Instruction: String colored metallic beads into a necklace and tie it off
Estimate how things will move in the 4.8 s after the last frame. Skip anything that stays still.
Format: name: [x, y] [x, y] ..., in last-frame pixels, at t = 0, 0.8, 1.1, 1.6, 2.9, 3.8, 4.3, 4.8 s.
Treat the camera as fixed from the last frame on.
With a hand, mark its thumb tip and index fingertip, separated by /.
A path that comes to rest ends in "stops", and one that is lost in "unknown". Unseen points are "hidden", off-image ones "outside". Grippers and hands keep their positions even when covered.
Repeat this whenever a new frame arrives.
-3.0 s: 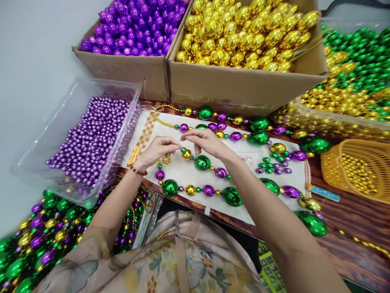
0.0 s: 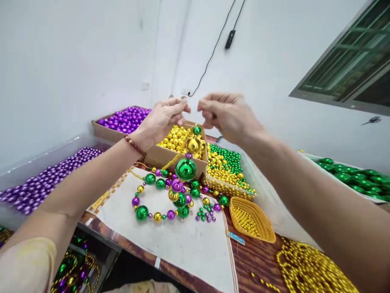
purple, green and gold bead necklace: [182, 183] [165, 185] [200, 222] [211, 226] [178, 189] [222, 149] [189, 145] [172, 166]
left hand: [191, 102]/[188, 112] [175, 71]/[177, 86] [82, 46]/[133, 75] [216, 144]/[220, 173] [272, 55]/[263, 45] outside [215, 39]/[234, 51] [213, 118]/[211, 120]
right hand: [192, 103]/[202, 114] [184, 130]/[186, 139] [208, 145]/[208, 159] [238, 150]/[241, 168] outside/[248, 17] outside unknown

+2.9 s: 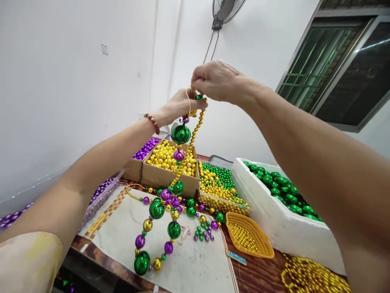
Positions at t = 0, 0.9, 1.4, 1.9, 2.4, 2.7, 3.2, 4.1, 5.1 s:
purple, green and gold bead necklace: [168, 191] [197, 160] [177, 160] [164, 177] [162, 220] [163, 233] [166, 232] [166, 221] [172, 226]
left hand: [208, 107]/[204, 102] [200, 75]/[198, 81] [183, 96]/[194, 102] [190, 139]/[188, 140] [181, 200]/[178, 200] [178, 211]/[175, 210] [179, 210]/[176, 210] [179, 196]/[176, 194] [180, 192]/[178, 190]
right hand: [199, 85]/[194, 91] [196, 64]/[193, 70] unknown

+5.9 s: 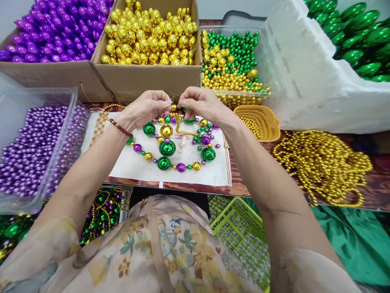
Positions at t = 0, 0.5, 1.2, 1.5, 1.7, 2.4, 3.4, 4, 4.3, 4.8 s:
purple, green and gold bead necklace: [168, 148] [168, 146] [166, 144] [168, 145] [168, 145] [166, 147] [170, 146] [171, 142] [173, 140] [176, 141]
left hand: [173, 105]/[168, 103] [173, 102]/[167, 101] [176, 100]/[168, 99] [174, 100]/[168, 99] [175, 100]/[169, 99] [174, 99]/[165, 102] [171, 107]/[163, 101] [179, 100]/[167, 99] [175, 96]/[168, 102] [171, 96]/[163, 100]
right hand: [175, 105]/[178, 105] [177, 97]/[181, 102] [171, 106]/[174, 108] [171, 106]/[171, 106] [168, 106]/[172, 109] [171, 99]/[173, 100] [172, 117]/[177, 117] [172, 101]/[172, 105] [172, 102]/[172, 105] [222, 92]/[224, 100]

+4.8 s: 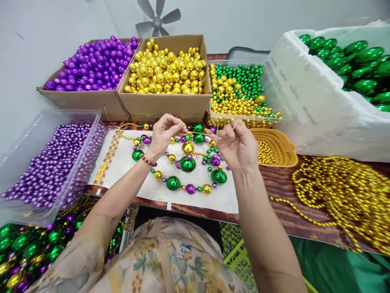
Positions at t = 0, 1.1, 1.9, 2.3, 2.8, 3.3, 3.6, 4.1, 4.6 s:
purple, green and gold bead necklace: [188, 164] [183, 179] [181, 177] [179, 175] [176, 174] [184, 178] [187, 179] [181, 176] [176, 174]
left hand: [185, 123]/[177, 126] [173, 155]/[169, 153] [168, 156]/[162, 154] [168, 151]/[162, 152] [164, 148]/[160, 149] [168, 157]/[162, 158] [166, 164]/[161, 164] [158, 156]/[153, 156] [156, 148]/[151, 150]
right hand: [233, 122]/[235, 129] [160, 123]/[162, 124] [172, 160]/[173, 165] [167, 151]/[167, 154] [184, 144]/[184, 144] [187, 153]/[191, 155] [168, 146]/[170, 148] [194, 155]/[193, 157] [189, 156]/[191, 153]

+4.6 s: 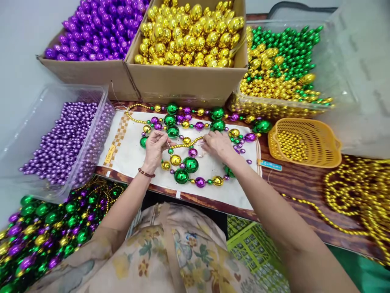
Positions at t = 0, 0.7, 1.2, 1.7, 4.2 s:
purple, green and gold bead necklace: [191, 165] [187, 165] [187, 164] [188, 165] [181, 164]
small pink thread snips: [204, 150] [210, 144] [188, 141] [187, 140] hidden
left hand: [170, 134]/[163, 136] [175, 129]/[169, 133] [179, 126]/[173, 130] [183, 127]/[176, 130] [130, 180]/[129, 181]
right hand: [204, 145]/[206, 142] [206, 148]/[211, 148] [186, 144]/[199, 149] [184, 144]/[197, 149] [217, 178]/[217, 176]

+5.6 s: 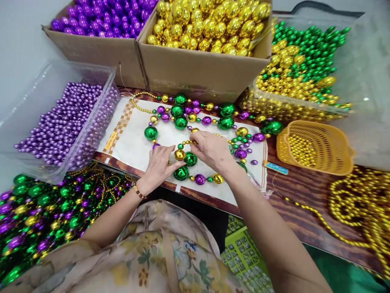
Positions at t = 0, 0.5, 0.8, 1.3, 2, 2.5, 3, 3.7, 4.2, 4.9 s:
purple, green and gold bead necklace: [190, 160] [211, 162] [210, 163] [212, 163] [211, 162] [205, 159] [206, 158] [206, 160] [207, 160] [207, 163]
blue lighter: [276, 168] [276, 168] [276, 168] [271, 164] [236, 158] [228, 155] [217, 153] [218, 152] [218, 151] [221, 149]
left hand: [184, 163]/[177, 147] [216, 168]/[219, 150] [217, 166]/[220, 156] [211, 165]/[217, 153] [211, 158]/[216, 147] [204, 152]/[210, 143] [206, 152]/[211, 142] [207, 153]/[211, 143] [208, 152]/[212, 143] [208, 162]/[207, 154]
right hand: [193, 142]/[190, 141] [224, 170]/[227, 170] [214, 172]/[217, 171] [280, 170]/[273, 167] [236, 163]/[232, 165] [223, 160]/[222, 159] [221, 143]/[212, 157] [224, 144]/[216, 157] [224, 145]/[221, 158] [217, 150]/[212, 146]

